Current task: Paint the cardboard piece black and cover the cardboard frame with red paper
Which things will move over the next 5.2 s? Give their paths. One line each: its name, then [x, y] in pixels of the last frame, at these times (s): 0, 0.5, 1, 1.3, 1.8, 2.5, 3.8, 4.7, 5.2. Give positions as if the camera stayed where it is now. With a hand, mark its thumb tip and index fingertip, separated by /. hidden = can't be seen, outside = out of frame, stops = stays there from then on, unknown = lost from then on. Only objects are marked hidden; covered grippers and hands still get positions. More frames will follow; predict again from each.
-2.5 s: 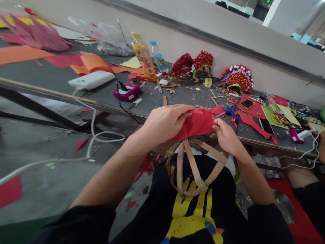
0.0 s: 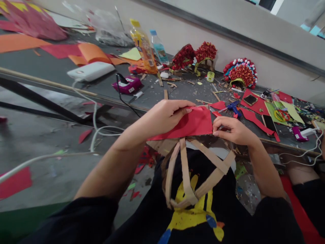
cardboard headdress frame with red paper: [192, 138] [193, 136] [199, 128] [203, 123] [205, 123] [206, 120] [221, 117] [226, 120] [231, 117]
thin red paper strip: hidden hidden hidden hidden [212, 97] [210, 93] [185, 98] stops
left hand: [188, 108]/[196, 108] [191, 110]/[197, 109] [195, 103]/[194, 103] [202, 99]/[202, 101] [203, 96]/[203, 100] [202, 93]/[201, 98] [204, 118]/[201, 114] [209, 127]/[207, 124] [214, 117]/[211, 117]
right hand: [213, 133]/[215, 136] [213, 113]/[214, 108] [215, 114]/[213, 113] [218, 114]/[217, 113] [220, 114]/[219, 115] [221, 115]/[219, 113] [221, 147]/[214, 145] [226, 137]/[225, 135] [230, 129]/[232, 124]

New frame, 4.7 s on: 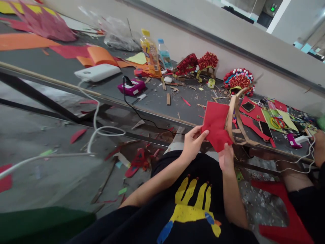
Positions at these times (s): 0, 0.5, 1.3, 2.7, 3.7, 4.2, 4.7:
cardboard headdress frame with red paper: [224, 124] [229, 122] [218, 108] stops
left hand: [209, 130]/[207, 127] [214, 121]/[210, 121] [203, 107]/[200, 109] [204, 108]/[201, 110] [206, 110]/[202, 111] stops
right hand: [225, 140]/[223, 139] [229, 133]/[230, 129] [217, 116]/[220, 112] stops

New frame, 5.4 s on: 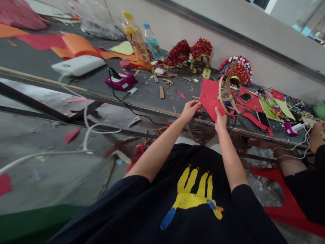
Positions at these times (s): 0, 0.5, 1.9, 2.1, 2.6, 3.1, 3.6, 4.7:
left hand: [203, 102]/[201, 104] [202, 102]/[200, 104] [202, 100]/[200, 103] [201, 100]/[200, 103] [201, 101]/[200, 102] [203, 102]/[202, 102] [203, 103]/[200, 103] [194, 94]/[197, 99]
right hand: [216, 107]/[219, 103] [216, 107]/[219, 103] [215, 107]/[217, 103] [215, 107]/[217, 103] [215, 108]/[217, 103] [216, 107]/[218, 103] [214, 107]/[216, 103] [211, 109]/[212, 104]

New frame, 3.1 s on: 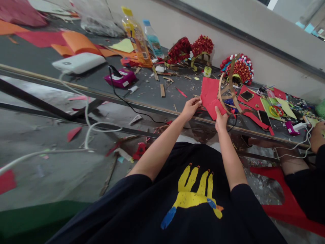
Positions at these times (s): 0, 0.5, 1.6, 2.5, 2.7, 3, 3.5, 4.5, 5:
cardboard headdress frame with red paper: [217, 96] [216, 96] [211, 96] [207, 96] [207, 96] [208, 97] [206, 97] stops
left hand: [203, 101]/[202, 100] [204, 101]/[201, 102] [194, 93]/[198, 97] [190, 91]/[198, 94] [190, 91]/[197, 94] [192, 91]/[199, 94] [187, 89]/[197, 91] [188, 87]/[192, 93] unknown
right hand: [216, 106]/[218, 102] [215, 106]/[217, 101] [212, 108]/[213, 103] [211, 108]/[212, 104] [211, 109]/[212, 104] [210, 109]/[212, 104] [209, 110]/[210, 106] stops

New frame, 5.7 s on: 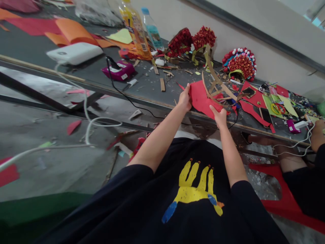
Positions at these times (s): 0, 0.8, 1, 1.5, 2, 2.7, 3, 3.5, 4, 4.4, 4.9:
cardboard headdress frame with red paper: [208, 94] [209, 94] [209, 94] [210, 94] [212, 93] [215, 92] stops
left hand: [189, 82]/[195, 88] [191, 89]/[193, 90] [192, 90]/[193, 90] [193, 87]/[196, 88] [202, 95]/[202, 93] [203, 96]/[202, 98] [205, 101]/[204, 101] [207, 103]/[207, 101] [208, 107]/[208, 102] stops
right hand: [210, 105]/[211, 103] [211, 105]/[212, 102] [212, 105]/[212, 103] [213, 104]/[213, 102] [215, 103]/[215, 100] [215, 104]/[216, 100] stops

